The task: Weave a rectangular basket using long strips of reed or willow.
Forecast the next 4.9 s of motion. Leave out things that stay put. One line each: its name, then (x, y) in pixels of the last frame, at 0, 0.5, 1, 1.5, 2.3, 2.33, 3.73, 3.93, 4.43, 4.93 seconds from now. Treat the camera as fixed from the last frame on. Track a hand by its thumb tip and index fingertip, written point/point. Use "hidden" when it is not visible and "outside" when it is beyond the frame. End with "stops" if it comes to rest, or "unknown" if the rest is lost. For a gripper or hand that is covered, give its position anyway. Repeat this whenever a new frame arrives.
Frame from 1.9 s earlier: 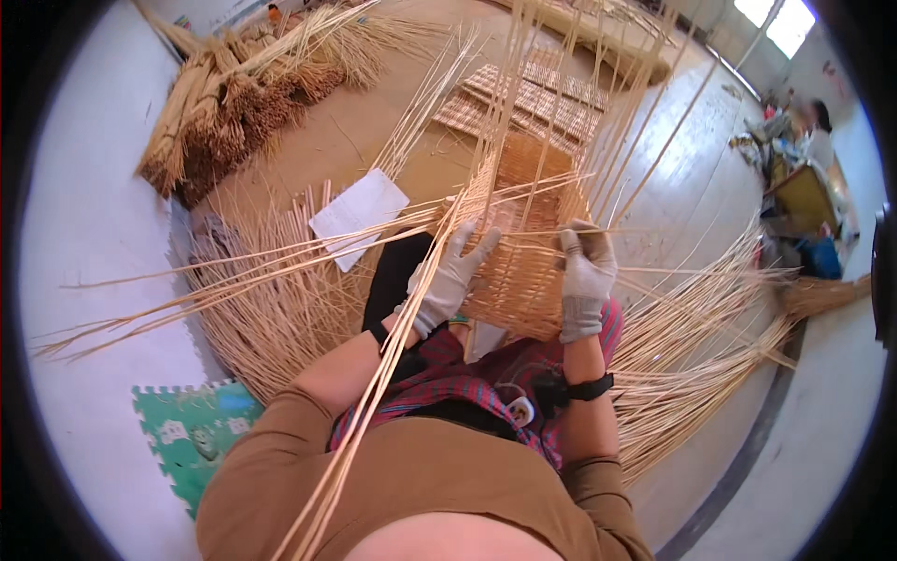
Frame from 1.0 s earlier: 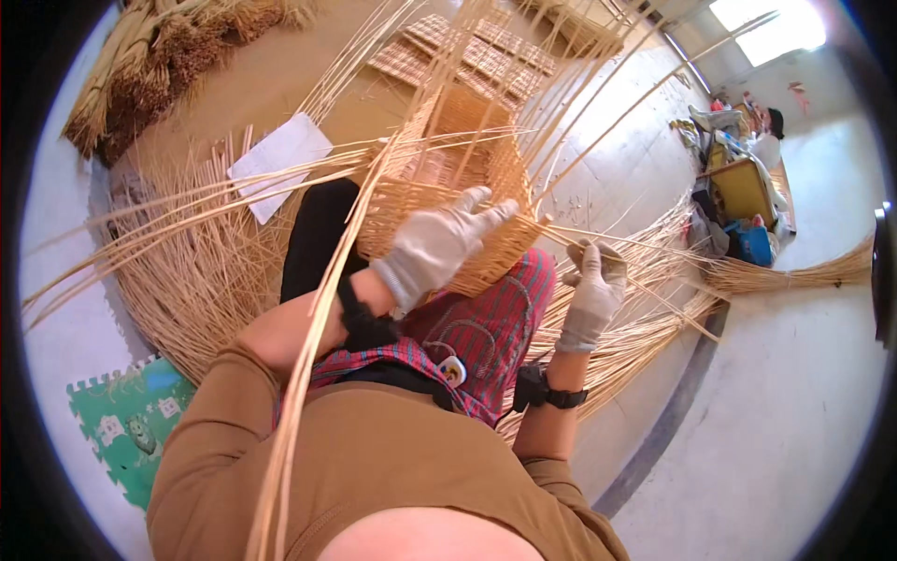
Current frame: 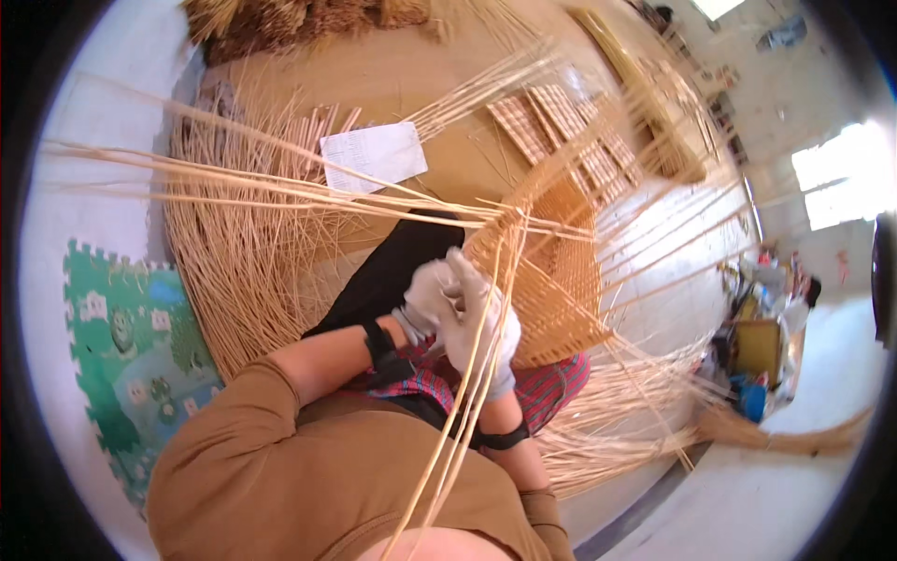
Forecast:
rectangular woven basket: (540, 273) (543, 266) (542, 273) (531, 273) (533, 277) (534, 277) (547, 277) (544, 272) (543, 280) (567, 282)
red-handled pruning shears: hidden hidden hidden hidden hidden hidden (567, 464) (567, 464) (567, 464) (534, 459)
long reed strip: hidden hidden hidden hidden hidden hidden hidden (380, 371) (579, 341) (474, 439)
left hand: (477, 281)/(478, 282) (497, 258)/(498, 233) (503, 257)/(503, 215) (510, 245)/(505, 201) (554, 277)/(537, 267) (553, 276)/(535, 269) (471, 250)/(475, 232) (481, 259)/(486, 237) (479, 276)/(485, 263) (490, 333)/(513, 327)
right hand: (441, 296)/(455, 256) (428, 284)/(435, 274) (561, 303)/(562, 299) (610, 265)/(633, 248) (651, 253)/(680, 246) (650, 286)/(676, 278) (498, 278)/(505, 259) (466, 324)/(467, 306) (559, 317)/(559, 307) (538, 421)/(550, 423)

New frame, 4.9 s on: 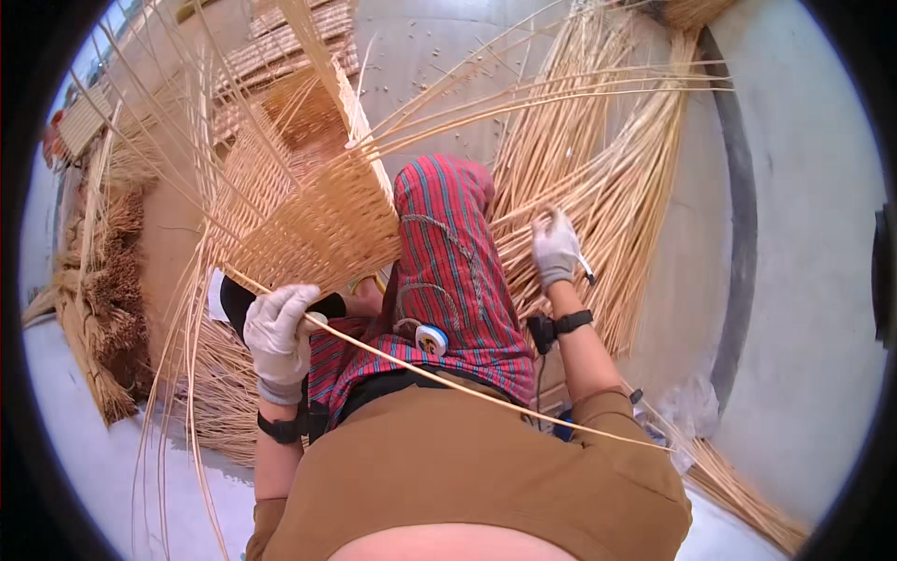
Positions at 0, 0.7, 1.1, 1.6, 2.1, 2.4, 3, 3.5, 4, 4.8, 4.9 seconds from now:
red-handled pruning shears: (575, 257) (603, 274) (281, 253) (253, 252) (243, 259) (353, 236) (413, 258) (456, 276) (513, 300) hidden hidden
long reed strip: (428, 376) (394, 341) (398, 321) (365, 186) (396, 177) (397, 362) (468, 389) (384, 266) hidden hidden hidden
left hand: (316, 308)/(312, 287) (334, 307)/(324, 279) (311, 289)/(299, 264) (294, 240)/(275, 201) (320, 231)/(305, 201) (376, 332)/(368, 314) (407, 354)/(413, 335) (344, 311)/(356, 303) (294, 309)/(293, 305) (282, 211)/(287, 198) (277, 217)/(268, 191)
right hand: (533, 225)/(546, 210) (587, 292)/(591, 266) (345, 266)/(315, 224) (304, 235)/(309, 221) (308, 256)/(299, 234) (388, 272)/(368, 246) (439, 289)/(418, 270) (451, 255)/(437, 225) (331, 186)/(322, 177) (285, 126)/(292, 67) (390, 134)/(398, 105)

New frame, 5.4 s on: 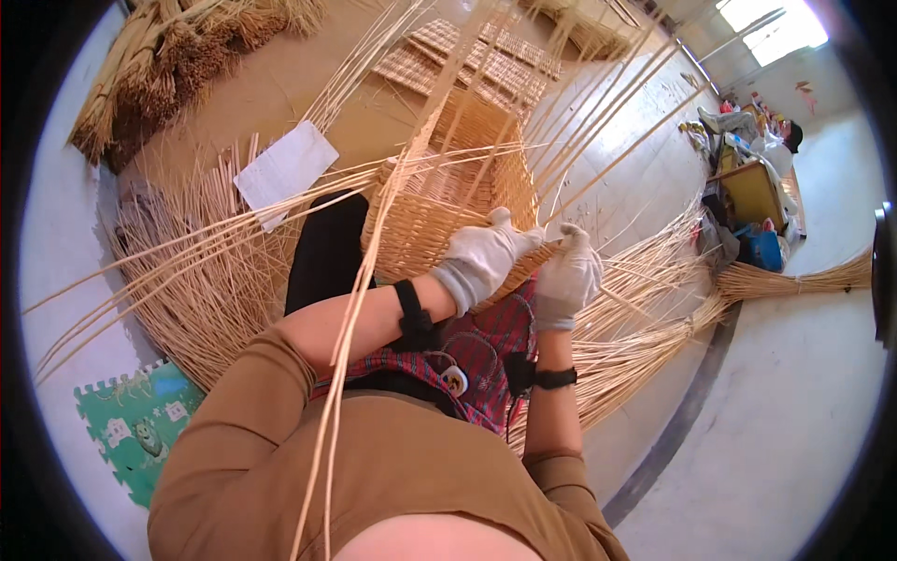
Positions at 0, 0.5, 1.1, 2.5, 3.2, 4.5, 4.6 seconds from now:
left hand: (509, 248)/(532, 229) (384, 205)/(378, 201) (403, 211)/(388, 176) (481, 208)/(473, 188) (484, 246)/(508, 225) (366, 218)/(357, 189) (366, 219)/(354, 194)
right hand: (561, 243)/(565, 226) (379, 266)/(375, 241) (466, 238)/(471, 232) (595, 256)/(602, 240) (517, 253)/(552, 230) (434, 118)/(431, 118) (437, 119)/(412, 117)

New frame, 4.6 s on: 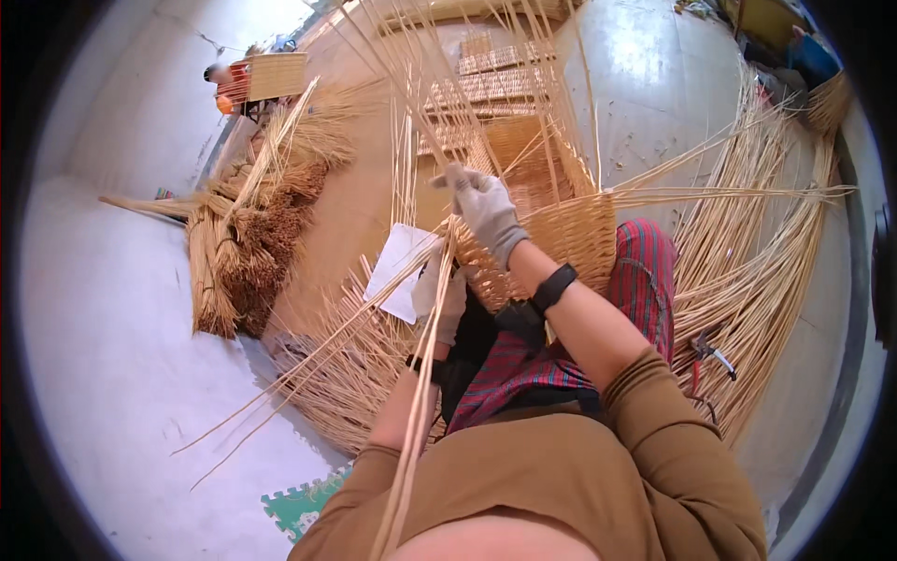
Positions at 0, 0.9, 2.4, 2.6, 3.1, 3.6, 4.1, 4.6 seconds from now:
rectangular woven basket: (535, 217) (524, 217) (509, 223) (519, 225) (499, 218) (515, 211) (508, 213) (517, 214)
left hand: (466, 272)/(446, 258) (500, 219)/(496, 209) (532, 237)/(525, 213) (482, 260)/(472, 258) (453, 259)/(453, 243) (455, 249)/(454, 233) (481, 230)/(465, 210) (485, 253)/(469, 249)
right hand: (451, 167)/(439, 177) (528, 185)/(525, 155) (559, 245)/(539, 203) (575, 246)/(572, 205) (438, 300)/(423, 286) (452, 298)/(436, 291) (521, 209)/(514, 195) (608, 210)/(603, 203)

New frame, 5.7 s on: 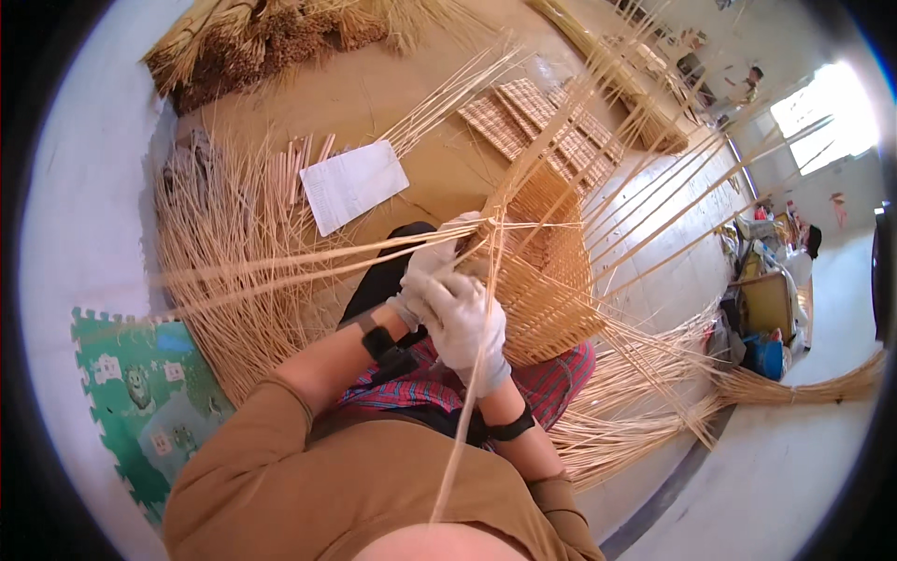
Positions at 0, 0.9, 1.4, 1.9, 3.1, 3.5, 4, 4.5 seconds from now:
left hand: (479, 257)/(471, 223) (554, 322)/(591, 306) (551, 320)/(584, 304) (464, 254)/(465, 250) (512, 285)/(512, 252) (516, 299)/(550, 275) (470, 274)/(477, 234) (457, 269)/(460, 226)
right hand: (438, 306)/(434, 283) (618, 335)/(624, 343) (621, 328)/(629, 327) (434, 293)/(429, 270) (612, 314)/(614, 301) (595, 350)/(607, 337) (528, 178)/(533, 213) (516, 191)/(558, 221)

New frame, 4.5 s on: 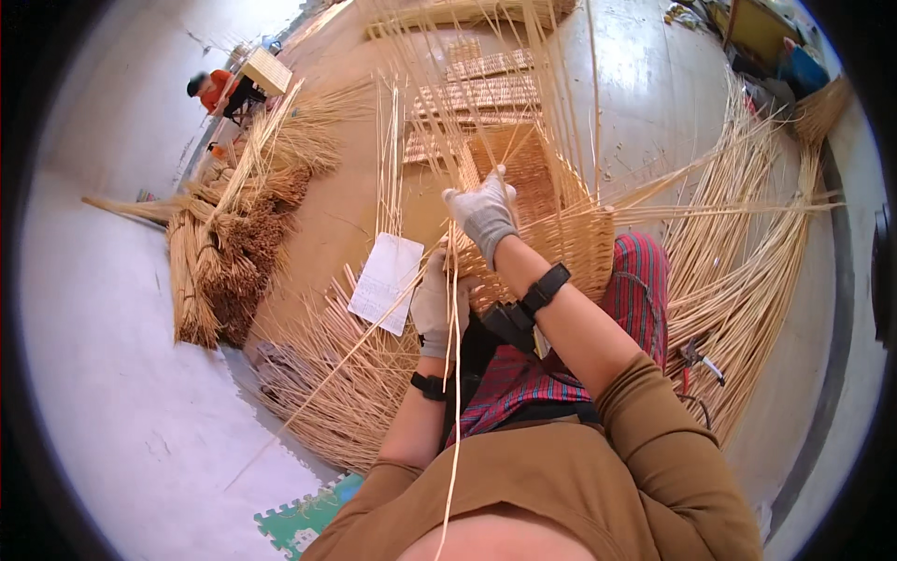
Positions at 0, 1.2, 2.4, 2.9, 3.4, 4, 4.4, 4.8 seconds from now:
rectangular woven basket: (535, 217) (517, 220) (509, 228) (501, 226) (516, 227) (510, 231) (496, 227) (497, 233)
left hand: (473, 281)/(442, 253) (495, 229)/(478, 208) (457, 255)/(449, 246) (479, 239)/(457, 229) (525, 264)/(504, 236) (486, 253)/(468, 243) (474, 266)/(450, 252) (517, 259)/(504, 215)
right hand: (446, 191)/(507, 169) (530, 159)/(534, 108) (446, 308)/(428, 289) (540, 221)/(534, 214) (584, 212)/(578, 197) (589, 263)/(578, 249) (476, 302)/(464, 288) (508, 178)/(492, 142)

